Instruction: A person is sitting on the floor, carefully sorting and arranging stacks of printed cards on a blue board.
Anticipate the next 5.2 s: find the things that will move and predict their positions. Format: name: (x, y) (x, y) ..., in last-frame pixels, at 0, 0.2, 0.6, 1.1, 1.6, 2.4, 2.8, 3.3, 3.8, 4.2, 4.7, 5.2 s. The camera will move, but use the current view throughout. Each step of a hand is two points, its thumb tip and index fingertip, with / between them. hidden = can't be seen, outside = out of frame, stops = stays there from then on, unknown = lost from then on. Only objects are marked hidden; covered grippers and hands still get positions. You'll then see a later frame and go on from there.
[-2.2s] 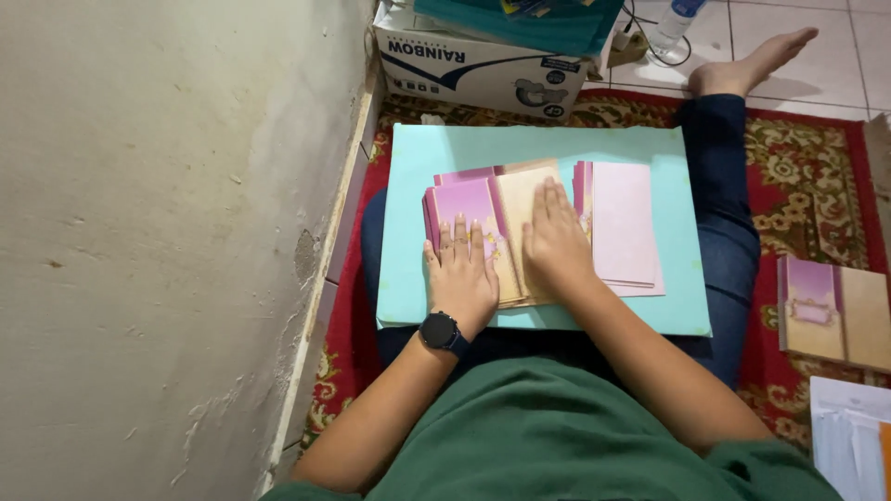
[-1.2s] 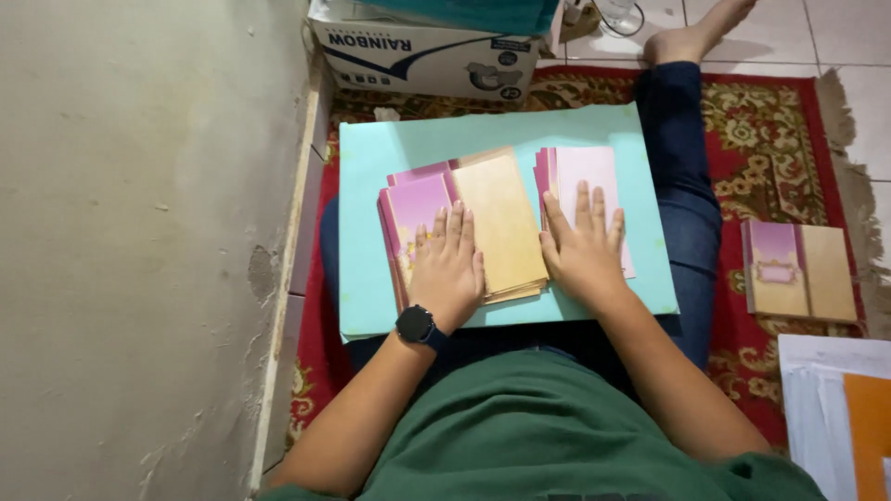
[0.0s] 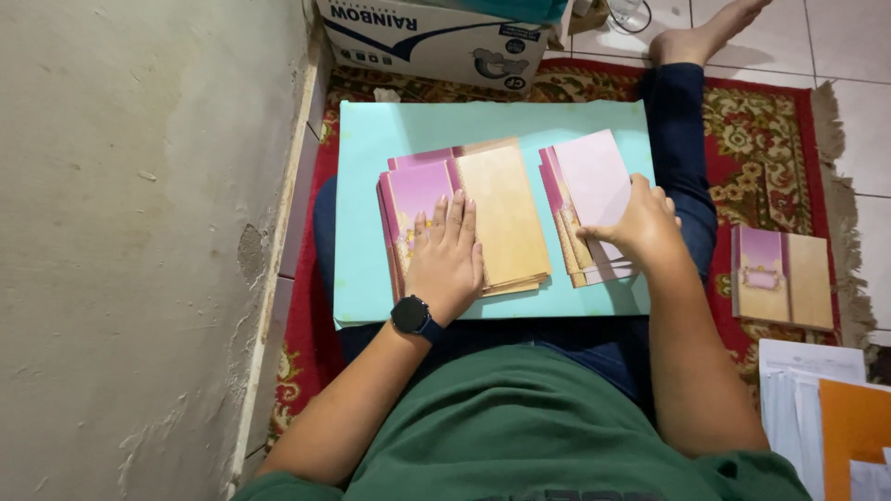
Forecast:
light blue board: (498, 209) (498, 209) (498, 209) (498, 209) (508, 207) (540, 186) (535, 188) (548, 204) (537, 199) (541, 205) (535, 201) (529, 200)
pink and gold folding card: (596, 195) (596, 188) (600, 196) (596, 203) (633, 212) stops
left hand: (478, 245)/(474, 201) (479, 244)/(472, 201) (478, 245)/(473, 200) (480, 246)/(476, 201) (363, 207)/(328, 194) (389, 185)/(330, 152) (391, 188)/(333, 157) (417, 195)/(367, 167) (407, 190)/(377, 168) (403, 197)/(365, 178) (403, 195)/(360, 175) (529, 236)/(537, 198)
right hand: (582, 232)/(631, 183) (579, 232)/(637, 171) (575, 234)/(635, 173) (576, 235)/(631, 180) (628, 206)/(647, 187) (683, 209)/(695, 188) (672, 215)/(683, 191) (675, 228)/(688, 208) (652, 214)/(670, 201) (659, 221)/(677, 204) (655, 215)/(674, 204) (652, 218)/(684, 196)

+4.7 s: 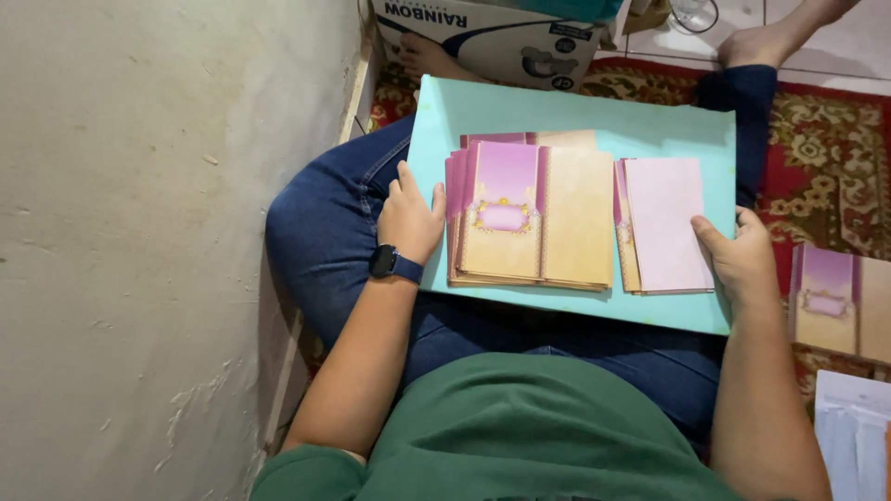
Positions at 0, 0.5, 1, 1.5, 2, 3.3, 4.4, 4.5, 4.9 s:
pink and gold folding card: (665, 224) (665, 224) (665, 224) (665, 224) (665, 224) (682, 223) (577, 204) (576, 205) (546, 210)
left hand: (439, 187)/(398, 165) (564, 237)/(575, 199) (559, 239)/(564, 206) (453, 185)/(417, 157) (555, 232)/(566, 187) (555, 237)/(553, 194) (541, 215)/(548, 217) (516, 200)/(522, 196) (500, 217)/(483, 165)
right hand: (700, 223)/(722, 213) (697, 227)/(734, 206) (622, 253)/(678, 215) (720, 227)/(733, 219) (661, 243)/(698, 217) (668, 248)/(739, 201) (566, 246)/(578, 216) (605, 236)/(611, 219) (603, 246)/(614, 210)

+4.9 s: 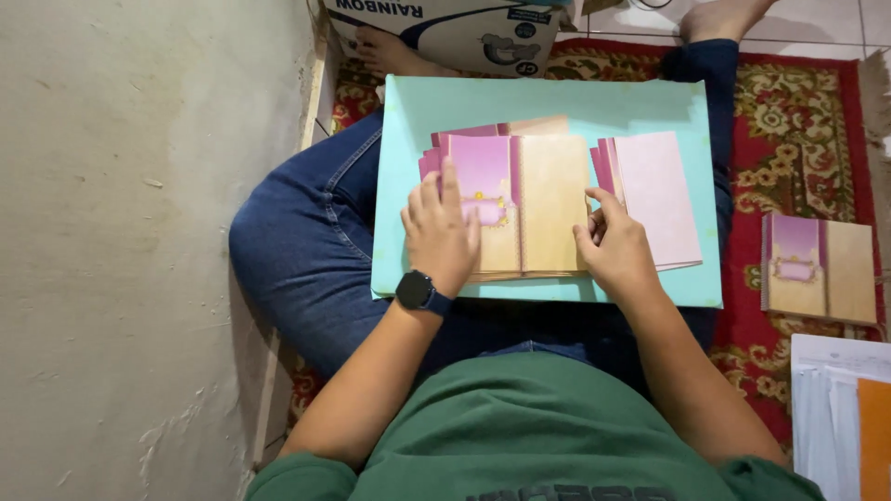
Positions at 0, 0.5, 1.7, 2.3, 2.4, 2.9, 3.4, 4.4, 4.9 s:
left hand: (472, 213)/(449, 161) (505, 221)/(494, 182) (504, 218)/(489, 179) (528, 264)/(534, 217) (528, 267)/(533, 222) (520, 219)/(518, 177) (512, 231)/(509, 186) (523, 217)/(518, 174) (513, 259)/(509, 214)
right hand: (579, 233)/(587, 196) (538, 239)/(539, 220) (543, 218)/(549, 174) (545, 215)/(552, 172) (544, 214)/(551, 172) (540, 218)/(547, 175) (522, 201)/(516, 157) (560, 258)/(556, 229) (625, 233)/(680, 201)

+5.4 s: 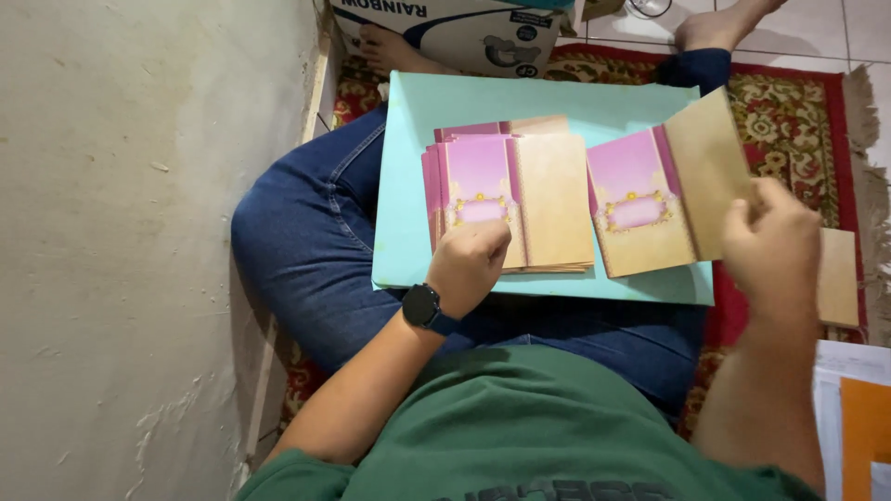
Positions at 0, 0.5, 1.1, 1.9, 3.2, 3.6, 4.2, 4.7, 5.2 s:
pink and gold folding card: (671, 195) (576, 177) (519, 202) stops
pink and gold folding card: hidden hidden (647, 207) (647, 207) (647, 207) (647, 207) (640, 207) (664, 206) (632, 188)
left hand: (500, 241)/(496, 249) (467, 205)/(481, 181) (515, 226)/(512, 191) (510, 218)/(502, 180) (507, 200)/(515, 169) (512, 214)/(520, 175) (523, 218)/(520, 179) (523, 219)/(519, 179) (580, 245)/(573, 214)
right hand: (747, 212)/(751, 188) (644, 207)/(647, 181) (567, 229)/(592, 186) (533, 231)/(514, 188) (528, 232)/(521, 184) (525, 231)/(525, 196) (615, 244)/(677, 203) (650, 231)/(712, 201) (679, 211)/(707, 183)

